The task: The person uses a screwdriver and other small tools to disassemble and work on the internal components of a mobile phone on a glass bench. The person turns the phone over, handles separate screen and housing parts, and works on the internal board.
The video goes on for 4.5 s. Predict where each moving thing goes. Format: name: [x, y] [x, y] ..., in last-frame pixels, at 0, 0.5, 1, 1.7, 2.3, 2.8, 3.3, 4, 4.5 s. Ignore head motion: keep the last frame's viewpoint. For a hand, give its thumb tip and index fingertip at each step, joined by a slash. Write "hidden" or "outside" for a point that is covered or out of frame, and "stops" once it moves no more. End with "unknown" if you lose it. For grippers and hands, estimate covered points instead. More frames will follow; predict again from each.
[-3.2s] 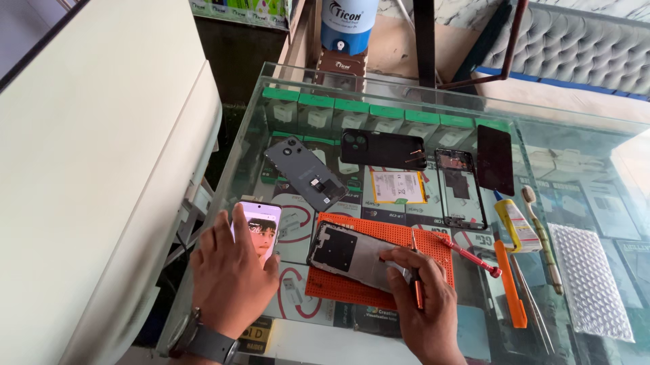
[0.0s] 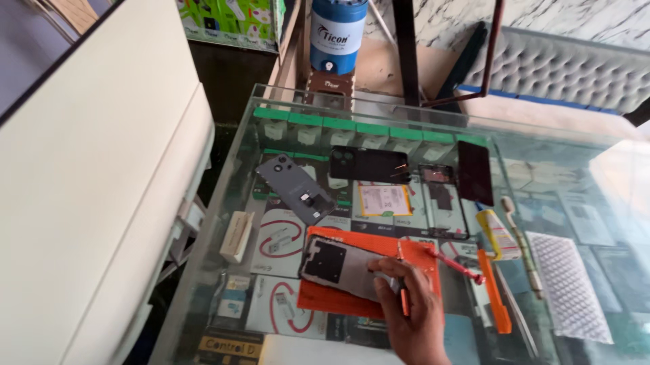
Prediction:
silver and black phone chassis: [351, 270] [351, 270] [353, 259] [366, 255] [345, 274] [324, 262] [319, 260] stops
black and copper precision screwdriver: [403, 280] [408, 276] [403, 238] [418, 251] [411, 257] [429, 309] [418, 316] [411, 312] [414, 310]
right hand: [379, 281]/[382, 266] [384, 279]/[388, 262] [377, 279]/[385, 232] [388, 262]/[400, 234] [379, 271]/[391, 237] [411, 296]/[404, 289] [392, 306]/[404, 306] [386, 297]/[398, 304] [391, 297]/[402, 305]

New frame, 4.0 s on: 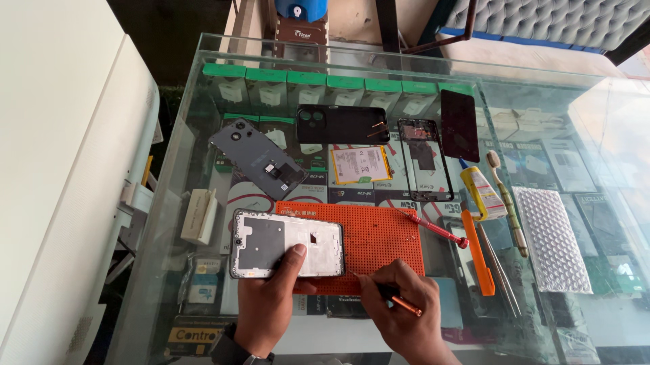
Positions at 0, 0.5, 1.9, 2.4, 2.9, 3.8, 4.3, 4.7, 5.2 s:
right hand: [362, 280]/[375, 287] [368, 279]/[379, 286] [366, 274]/[376, 283] [367, 276]/[377, 286] [366, 276]/[378, 286] [361, 272]/[369, 280] [365, 274]/[373, 282] [364, 273]/[372, 281] [363, 272]/[368, 276]

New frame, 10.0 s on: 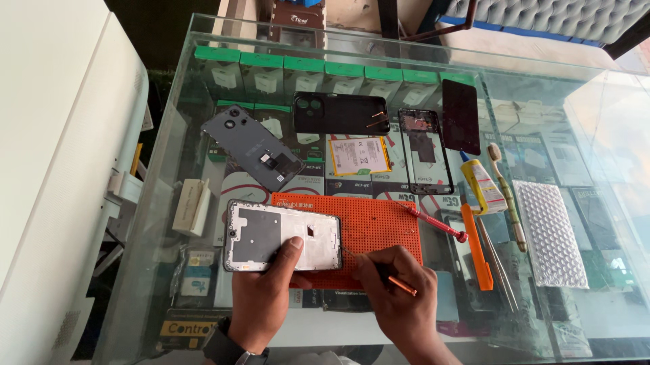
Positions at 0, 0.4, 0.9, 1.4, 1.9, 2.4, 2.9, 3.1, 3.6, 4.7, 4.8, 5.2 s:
silver and black phone chassis: [282, 237] [284, 237] [283, 238] [283, 239] [282, 237] [281, 237] [290, 250] [287, 247] stops
black and copper precision screwdriver: [385, 275] [386, 276] [382, 272] [381, 271] [383, 276] [389, 264] [378, 241] [402, 243] [377, 256] [380, 246] [377, 236] [416, 260]
left hand: [294, 241]/[299, 234] [294, 242]/[299, 233] [293, 242]/[300, 235] [294, 242]/[300, 236] [291, 241]/[298, 234] [292, 242]/[299, 236] [300, 255]/[295, 224] [295, 252]/[294, 227] [289, 244]/[291, 234] [284, 250]/[290, 243] [284, 251]/[292, 245] [293, 250]/[297, 243]
right hand: [361, 262]/[368, 265] [361, 264]/[369, 267] [360, 262]/[367, 262] [358, 260]/[365, 260] [361, 267]/[365, 263] [366, 254]/[367, 240] [360, 248]/[357, 229] [377, 239]/[380, 226] [350, 260]/[355, 240] [352, 246]/[359, 234] [353, 235]/[360, 229] [400, 247]/[391, 238]

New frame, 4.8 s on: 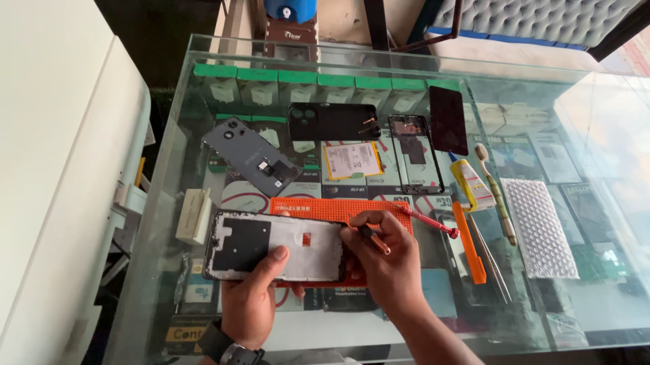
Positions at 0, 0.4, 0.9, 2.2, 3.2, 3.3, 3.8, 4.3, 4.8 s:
black and copper precision screwdriver: [369, 233] [405, 253] [385, 280] [376, 274] stops
right hand: [346, 233]/[353, 227] [390, 242]/[381, 234] [360, 274]/[369, 272] [354, 269]/[362, 265] stops

